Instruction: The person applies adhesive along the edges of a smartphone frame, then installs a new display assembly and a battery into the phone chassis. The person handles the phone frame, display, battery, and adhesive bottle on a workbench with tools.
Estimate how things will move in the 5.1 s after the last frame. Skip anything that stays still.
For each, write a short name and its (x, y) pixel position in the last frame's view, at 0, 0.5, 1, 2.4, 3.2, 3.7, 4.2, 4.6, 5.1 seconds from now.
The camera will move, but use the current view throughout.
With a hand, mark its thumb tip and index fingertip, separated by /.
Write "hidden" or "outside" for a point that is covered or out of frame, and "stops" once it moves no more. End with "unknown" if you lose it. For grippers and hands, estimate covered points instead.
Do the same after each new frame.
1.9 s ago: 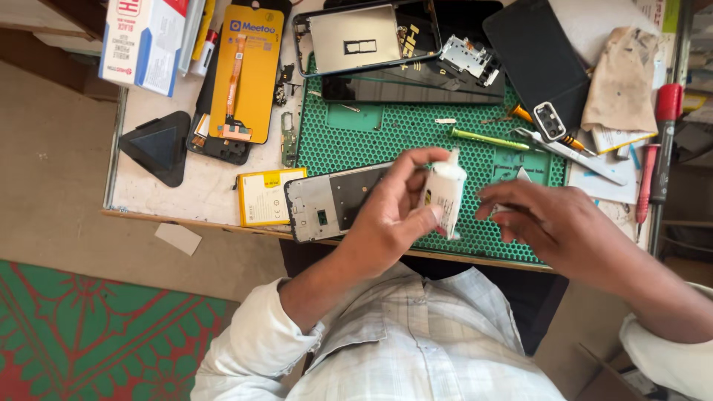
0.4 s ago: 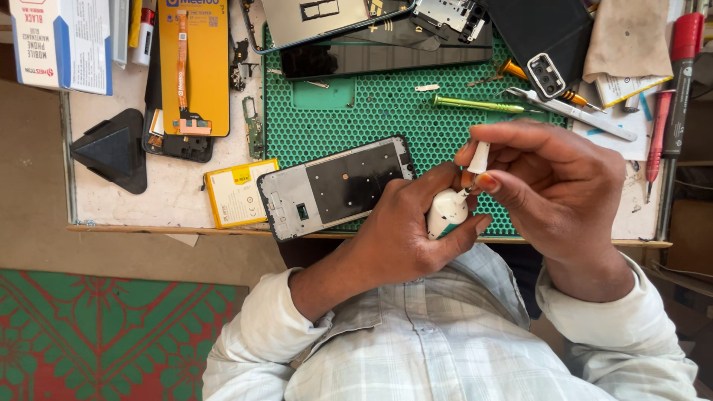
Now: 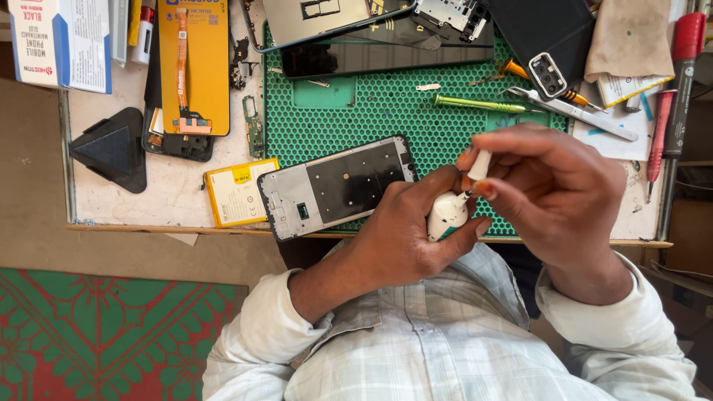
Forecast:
white and teal glue tube: (448, 216) (448, 224) (444, 221) hidden (448, 283) (475, 228) (467, 228) (461, 228) (410, 189)
small white glue cap: (480, 165) (489, 168) (485, 167) hidden hidden (476, 194) (470, 195) (465, 195) (566, 149)
left hand: (484, 229)/(476, 192) (484, 235)/(476, 197) (477, 232)/(472, 192) (431, 343)/(414, 324) (440, 283)/(452, 231) (476, 236)/(489, 173) (486, 175)/(513, 139) (463, 232)/(500, 138) (457, 197)/(448, 134)
right hand: (486, 182)/(487, 139) (492, 185)/(497, 139) (487, 183)/(494, 140) (454, 333)/(461, 323) (462, 290)/(460, 252) (489, 211)/(507, 203) (488, 193)/(502, 188) (493, 258)/(492, 193) (630, 120)/(653, 107)

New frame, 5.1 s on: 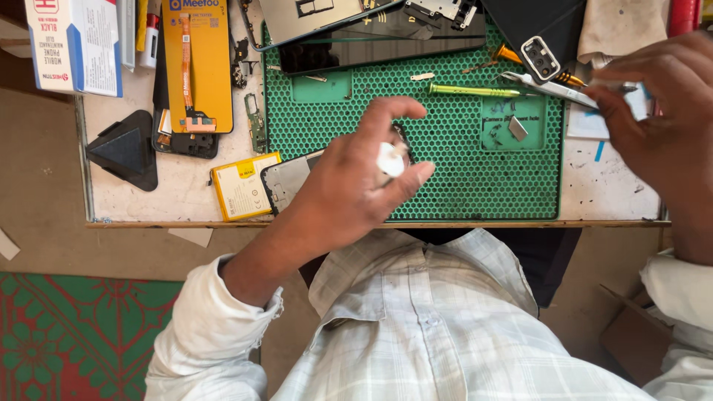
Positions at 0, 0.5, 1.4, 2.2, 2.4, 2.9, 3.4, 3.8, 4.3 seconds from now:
white and teal glue tube: (389, 163) (439, 208) (476, 201) (626, 148) (605, 157) (565, 156) (454, 134) (442, 128) (441, 130)
small white glue cap: (547, 131) (652, 77) (652, 77) (652, 77) (652, 77) (652, 77) (652, 77) hidden hidden
black and silver phone frame: (329, 175) (329, 175) (329, 175) (329, 175) (329, 175) (360, 184) (370, 198) stops
left hand: (429, 167)/(417, 114) (434, 196)/(437, 129) (492, 231)/(505, 176) (308, 240)/(276, 156) (297, 234)/(270, 160) (384, 244)/(312, 139) (415, 199)/(336, 161) (404, 194)/(324, 154) (409, 199)/(331, 160)
right hand: (582, 97)/(596, 84) (471, 246)/(441, 184) (506, 201)/(484, 189) (616, 149)/(628, 133) (606, 163)/(617, 150) (555, 165)/(582, 136) (447, 146)/(449, 110) (436, 141)/(437, 106) (438, 144)/(439, 107)

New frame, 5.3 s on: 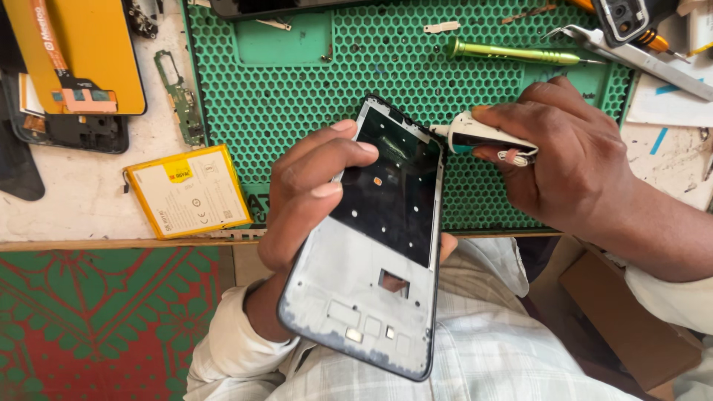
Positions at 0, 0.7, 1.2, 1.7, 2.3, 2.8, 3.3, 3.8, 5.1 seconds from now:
white and teal glue tube: (487, 137) (486, 148) (508, 142) (495, 149) (494, 154) (498, 161) (523, 162) (520, 168) (495, 192)
black and silver phone frame: (370, 228) (373, 232) (395, 237) (392, 239) (391, 239) (403, 244) (438, 268) (470, 255) (475, 253)
left hand: (460, 247)/(335, 190) (454, 248)/(343, 195) (466, 239)/(373, 211) (461, 251)/(376, 218) (457, 250)/(375, 221) (458, 239)/(391, 238) (469, 271)/(448, 297) (462, 275)/(467, 256) (477, 273)/(484, 252)
right hand: (491, 142)/(490, 108) (494, 150)/(489, 117) (491, 155)/(507, 113) (483, 160)/(499, 120) (492, 164)/(498, 130) (496, 165)/(499, 136) (507, 173)/(530, 136) (503, 179)/(527, 139) (480, 197)/(502, 170)

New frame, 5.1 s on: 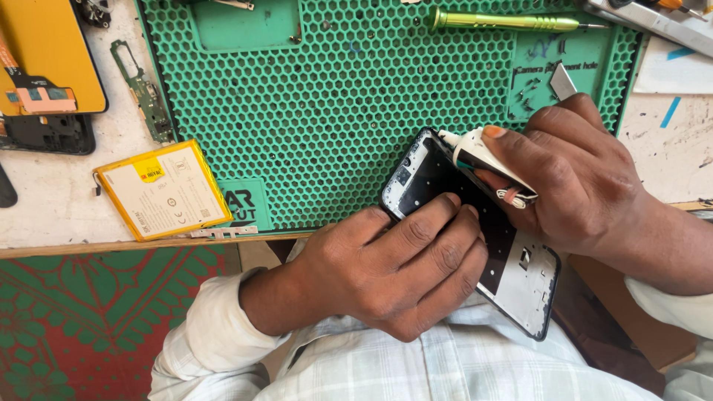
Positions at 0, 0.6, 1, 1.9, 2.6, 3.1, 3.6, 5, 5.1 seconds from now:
white and teal glue tube: (490, 163) (497, 169) (504, 173) (534, 178) (436, 118) (438, 120) (435, 122) (444, 132) (448, 132)
black and silver phone frame: (470, 232) (471, 228) (468, 227) (457, 218) (368, 173) (375, 174) (374, 176) (381, 177) (382, 178)
left hand: (468, 253)/(476, 229) (471, 250)/(474, 224) (467, 247)/(475, 224) (455, 237)/(464, 215) (363, 185)/(373, 170) (371, 190)/(382, 171) (368, 190)/(379, 172) (373, 192)/(388, 170) (373, 194)/(387, 171)
right hand: (475, 170)/(496, 136) (480, 178)/(505, 145) (489, 184)/(512, 152) (516, 182)/(548, 149) (423, 138)/(419, 78) (432, 141)/(423, 82) (430, 144)/(421, 86) (444, 138)/(432, 96) (449, 141)/(433, 98)

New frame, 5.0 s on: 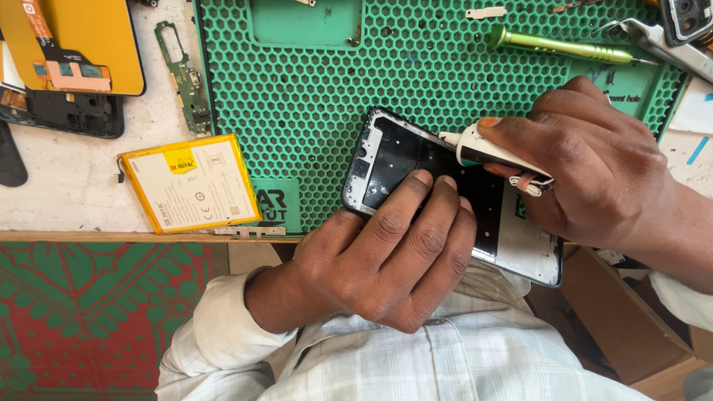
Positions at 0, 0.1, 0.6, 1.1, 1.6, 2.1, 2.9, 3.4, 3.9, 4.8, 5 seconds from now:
white and teal glue tube: (499, 155) (502, 155) (516, 163) (536, 174) (552, 183) (558, 192) (610, 180) (580, 188) (575, 193) (586, 216) (591, 220)
black and silver phone frame: (451, 196) (452, 196) (455, 196) (458, 201) (463, 204) (465, 204) (469, 206) (467, 209) (466, 212) (483, 229) (485, 231)
left hand: (444, 209)/(458, 189) (443, 211)/(456, 190) (444, 209)/(459, 194) (456, 210)/(462, 198) (460, 216)/(468, 203) (463, 215)/(470, 204) (465, 217)/(474, 208) (463, 220)/(472, 211) (465, 222)/(473, 212) (473, 234)/(484, 225) (473, 235)/(485, 226)
right hand: (492, 159)/(499, 122) (496, 161)/(500, 124) (507, 167)/(538, 135) (522, 183)/(562, 150) (534, 196)/(551, 156) (563, 199)/(563, 159) (586, 197)/(622, 151) (555, 194)/(587, 158) (551, 199)/(580, 165) (574, 218)/(590, 187) (586, 221)/(597, 193)

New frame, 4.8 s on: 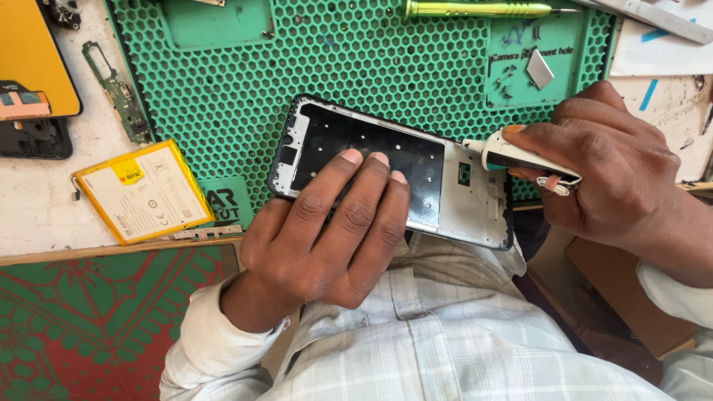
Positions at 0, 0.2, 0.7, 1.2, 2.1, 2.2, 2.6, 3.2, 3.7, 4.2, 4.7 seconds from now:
white and teal glue tube: (526, 158) (533, 162) (551, 170) (567, 178) (655, 226) (624, 261) outside (540, 228) (491, 147) (425, 142) (415, 156)
black and silver phone frame: (391, 172) (393, 173) (396, 175) (398, 176) (404, 182) (411, 188) (426, 298) (297, 315) (288, 316) (272, 299) (274, 313)
left hand: (380, 177)/(394, 169) (380, 178)/(394, 169) (385, 179)/(396, 169) (385, 179)/(399, 170) (387, 189)/(400, 175) (393, 192)/(409, 175) (403, 294)/(180, 305) outside/(211, 250) (377, 372)/(172, 292) (371, 367)/(144, 289) (389, 363)/(145, 295)
right hand: (519, 164)/(521, 125) (531, 165)/(530, 131) (551, 168)/(547, 137) (578, 198)/(559, 146) (610, 239)/(614, 168) (601, 294)/(600, 230) outside/(675, 377) (526, 255)/(499, 198) (474, 165)/(484, 105) (427, 161)/(417, 107) (418, 173)/(411, 125)

